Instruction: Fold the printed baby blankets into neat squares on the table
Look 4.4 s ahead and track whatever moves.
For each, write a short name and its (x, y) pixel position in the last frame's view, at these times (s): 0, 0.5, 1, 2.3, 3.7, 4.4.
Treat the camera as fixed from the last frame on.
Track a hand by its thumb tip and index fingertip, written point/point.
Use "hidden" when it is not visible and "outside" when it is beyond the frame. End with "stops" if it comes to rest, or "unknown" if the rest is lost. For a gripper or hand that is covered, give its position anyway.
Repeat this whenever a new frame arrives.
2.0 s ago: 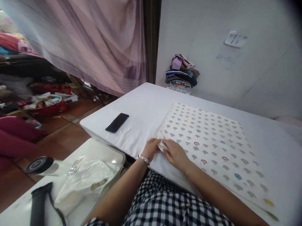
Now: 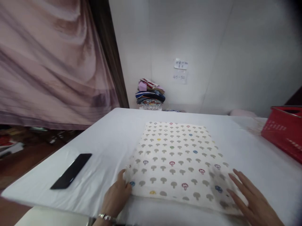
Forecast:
left hand: (126, 182)/(125, 171) (124, 185)/(124, 174) (149, 162)/(146, 151) (148, 124)/(147, 121) (149, 121)/(146, 120) (152, 120)/(151, 116)
right hand: (233, 195)/(228, 176) (224, 191)/(216, 182) (210, 159)/(214, 153) (199, 126)/(202, 125) (203, 123)/(203, 123) (191, 122)/(193, 119)

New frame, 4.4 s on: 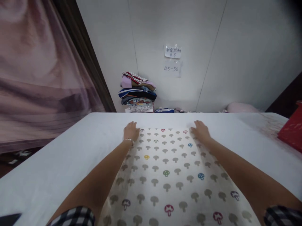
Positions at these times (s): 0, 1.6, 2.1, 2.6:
white mushroom-print baby blanket: (170, 176) (178, 183) (182, 193) (185, 203)
left hand: (139, 129)/(137, 123) (131, 198)/(131, 176) outside outside
right hand: (192, 128)/(193, 122) (233, 192)/(231, 174) outside outside

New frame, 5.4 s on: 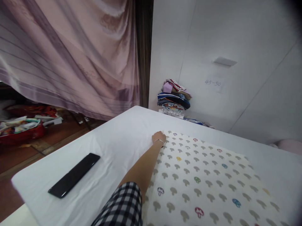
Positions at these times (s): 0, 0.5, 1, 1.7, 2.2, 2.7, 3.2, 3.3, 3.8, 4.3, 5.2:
white mushroom-print baby blanket: (205, 181) (205, 181) (203, 184) (194, 183) (199, 185) (200, 190) (207, 198) (207, 200) (205, 199) (206, 199) (208, 203)
left hand: (163, 135)/(162, 135) (163, 134)/(161, 131) (175, 138)/(169, 131) unknown

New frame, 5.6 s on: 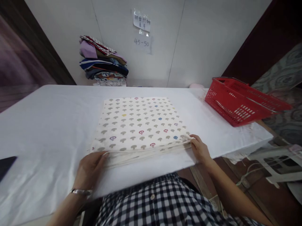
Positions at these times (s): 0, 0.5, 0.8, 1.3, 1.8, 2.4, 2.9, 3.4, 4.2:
left hand: (107, 156)/(108, 155) (104, 155)/(106, 152) (105, 160)/(104, 164) (130, 160)/(133, 158) (131, 160)/(130, 161) (136, 162)/(139, 156) (144, 157)/(144, 155) (144, 159)/(144, 159) (144, 162)/(145, 160)
right hand: (192, 143)/(189, 143) (190, 145)/(186, 142) (192, 148)/(190, 146) (189, 148)/(187, 145) (192, 149)/(189, 147) (185, 149)/(183, 147) (180, 149)/(179, 149) (183, 153)/(181, 152) (179, 155)/(177, 154)

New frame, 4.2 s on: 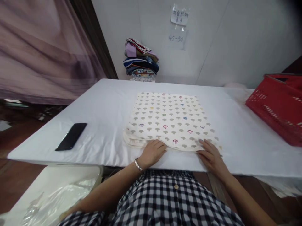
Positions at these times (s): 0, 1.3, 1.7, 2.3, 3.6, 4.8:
left hand: (165, 150)/(166, 149) (144, 139)/(137, 129) (143, 132)/(136, 124) (145, 123)/(137, 116) (138, 127)/(141, 124) unknown

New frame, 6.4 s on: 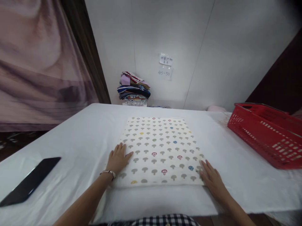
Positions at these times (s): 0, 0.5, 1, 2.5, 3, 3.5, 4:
white mushroom-print baby blanket: (158, 147) (161, 149) (161, 149) (161, 152) (159, 154) (159, 140) (159, 140)
left hand: (131, 153)/(124, 145) (111, 175)/(101, 165) (114, 168)/(107, 163) (101, 179)/(106, 174) (97, 160)/(101, 157) (128, 127)/(126, 128) (127, 123)/(126, 126)
right hand: (202, 172)/(201, 162) (208, 174)/(210, 167) (212, 174)/(210, 166) (218, 183)/(209, 174) (219, 163)/(213, 159) (185, 129)/(187, 131) (186, 125)/(187, 129)

